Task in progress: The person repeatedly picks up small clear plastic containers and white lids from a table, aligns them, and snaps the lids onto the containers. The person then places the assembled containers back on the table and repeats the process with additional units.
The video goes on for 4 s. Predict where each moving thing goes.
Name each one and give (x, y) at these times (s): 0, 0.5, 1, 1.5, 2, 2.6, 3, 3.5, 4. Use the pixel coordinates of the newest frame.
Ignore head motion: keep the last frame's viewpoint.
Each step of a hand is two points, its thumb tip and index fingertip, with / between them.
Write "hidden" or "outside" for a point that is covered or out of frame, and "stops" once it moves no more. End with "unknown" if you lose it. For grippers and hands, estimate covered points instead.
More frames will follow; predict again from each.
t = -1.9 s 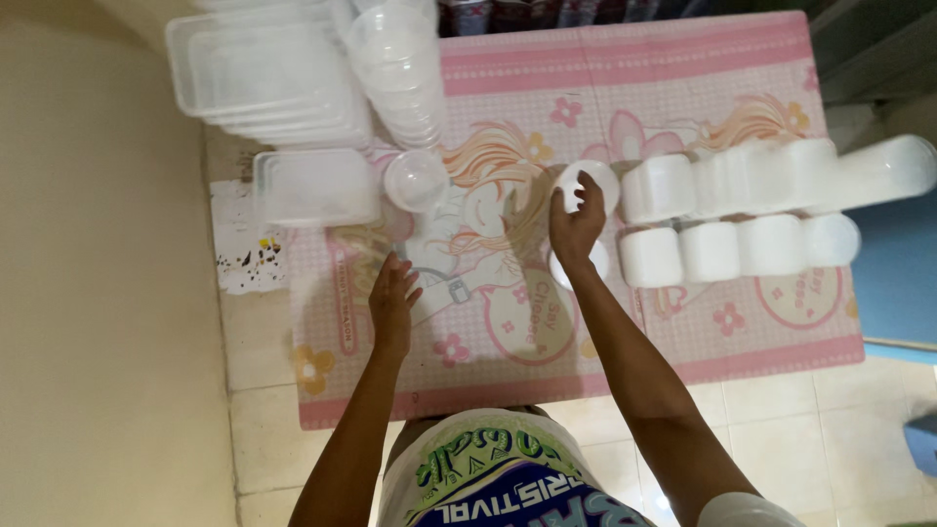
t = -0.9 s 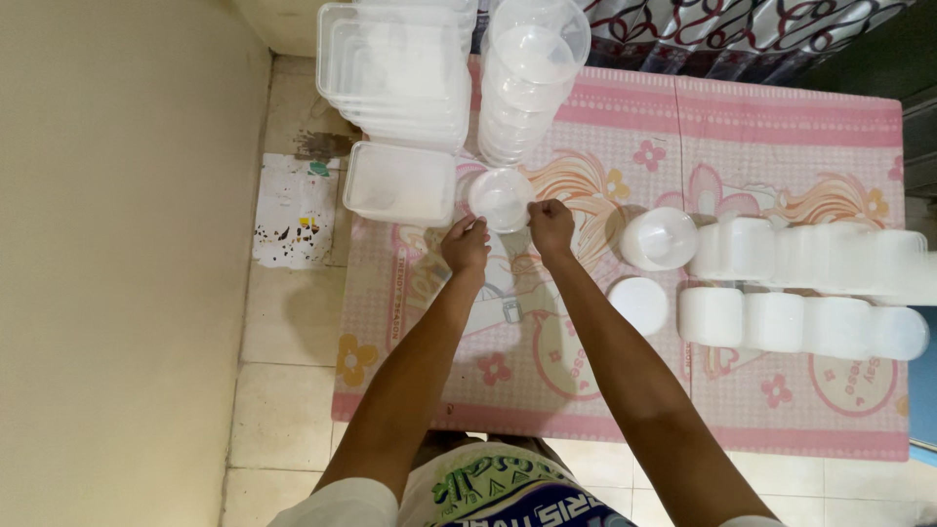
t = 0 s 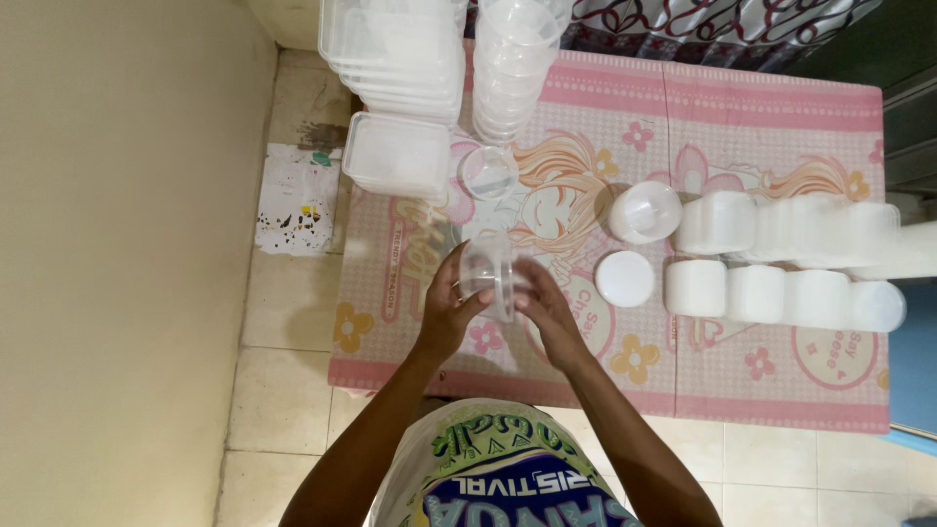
clear round plastic container: (483, 275) (496, 267) (495, 280) (502, 267) (502, 277) (508, 261) (507, 266) (503, 267) (509, 260)
clear round plastic lid: (505, 277) (517, 267) (517, 278) (527, 266) (526, 275) (532, 261) (535, 262) (528, 266) (539, 258)
left hand: (489, 294)/(469, 244) (505, 298)/(481, 236) (499, 282)/(489, 238) (510, 293)/(486, 226) (500, 274)/(492, 235) (517, 289)/(489, 223) (510, 283)/(493, 229) (498, 252)/(504, 235) (516, 275)/(490, 222)
right hand: (512, 299)/(515, 265) (508, 313)/(518, 226) (515, 305)/(517, 231) (509, 310)/(523, 223) (527, 299)/(515, 240) (513, 294)/(530, 222) (520, 301)/(524, 227) (505, 317)/(537, 223) (522, 299)/(532, 224)

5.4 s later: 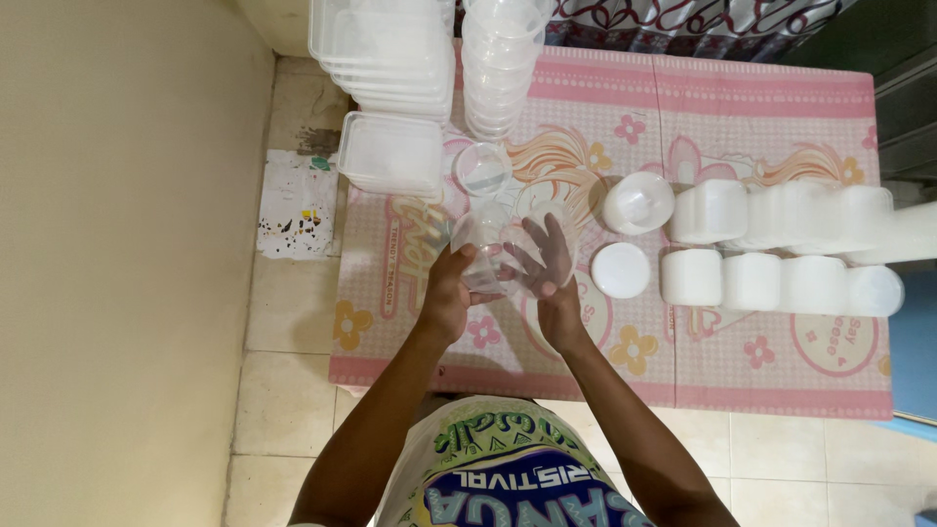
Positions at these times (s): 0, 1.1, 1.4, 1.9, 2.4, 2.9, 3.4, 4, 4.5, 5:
clear round plastic container: (485, 249) (471, 245) (464, 277) (468, 288) (472, 288) (473, 292) (515, 270) (629, 206) (626, 207) (633, 212)
clear round plastic lid: (537, 255) (550, 227) (537, 266) (566, 282) (615, 274) stops
left hand: (467, 248)/(476, 225) (440, 259)/(434, 238) (432, 276)/(435, 264) (444, 287)/(447, 280) (449, 286)/(453, 277) (450, 285)/(453, 274) (485, 264)/(487, 255) (460, 263)/(461, 253) (448, 271)/(450, 261) (447, 268)/(447, 257)
right hand: (543, 284)/(549, 218) (554, 256)/(560, 239) (555, 287)/(560, 262) (585, 304)/(586, 289) (627, 291)/(631, 287) (618, 283)/(627, 283) (552, 270)/(542, 257) (661, 211)/(654, 212) (656, 215)/(670, 208) (640, 209)/(670, 197)

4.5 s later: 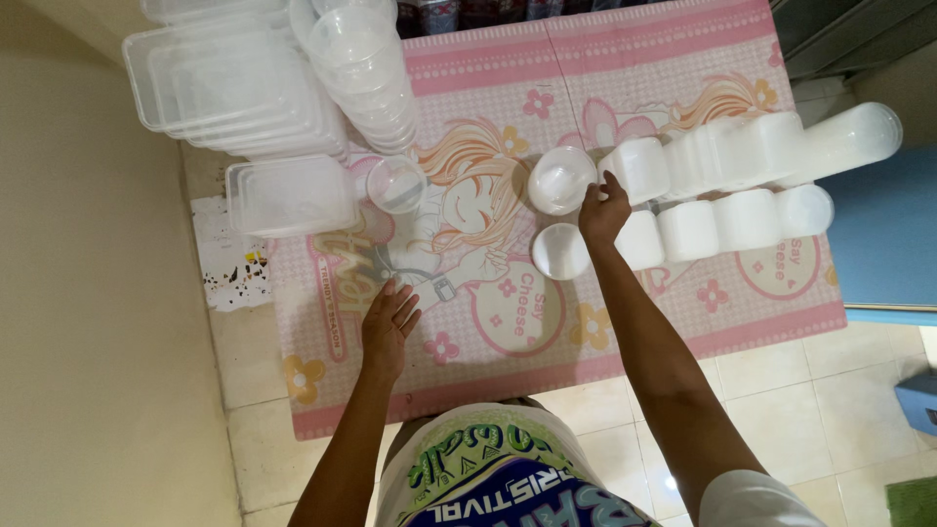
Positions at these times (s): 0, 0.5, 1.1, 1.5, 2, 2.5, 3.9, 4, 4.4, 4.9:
clear round lidded plastic container: (395, 184) (395, 184) (395, 184) (397, 188) (409, 258) (408, 315) (407, 311) (407, 310) (415, 307) (417, 302)
left hand: (390, 296)/(393, 282) (388, 292)/(389, 278) (387, 219)/(382, 222) (397, 217)/(399, 218) (400, 277)/(383, 254) (420, 310)/(396, 282) (416, 290)/(401, 248) (414, 288)/(402, 250) (413, 274)/(417, 260) (424, 292)/(407, 247)
right hand: (592, 184)/(605, 172) (570, 187)/(596, 168) (430, 190)/(433, 192) (430, 206)/(432, 213) (456, 272)/(452, 279) (421, 345)/(430, 256) (437, 303)/(435, 242) (436, 306)/(435, 245) (436, 333)/(446, 238) (455, 314)/(445, 246)

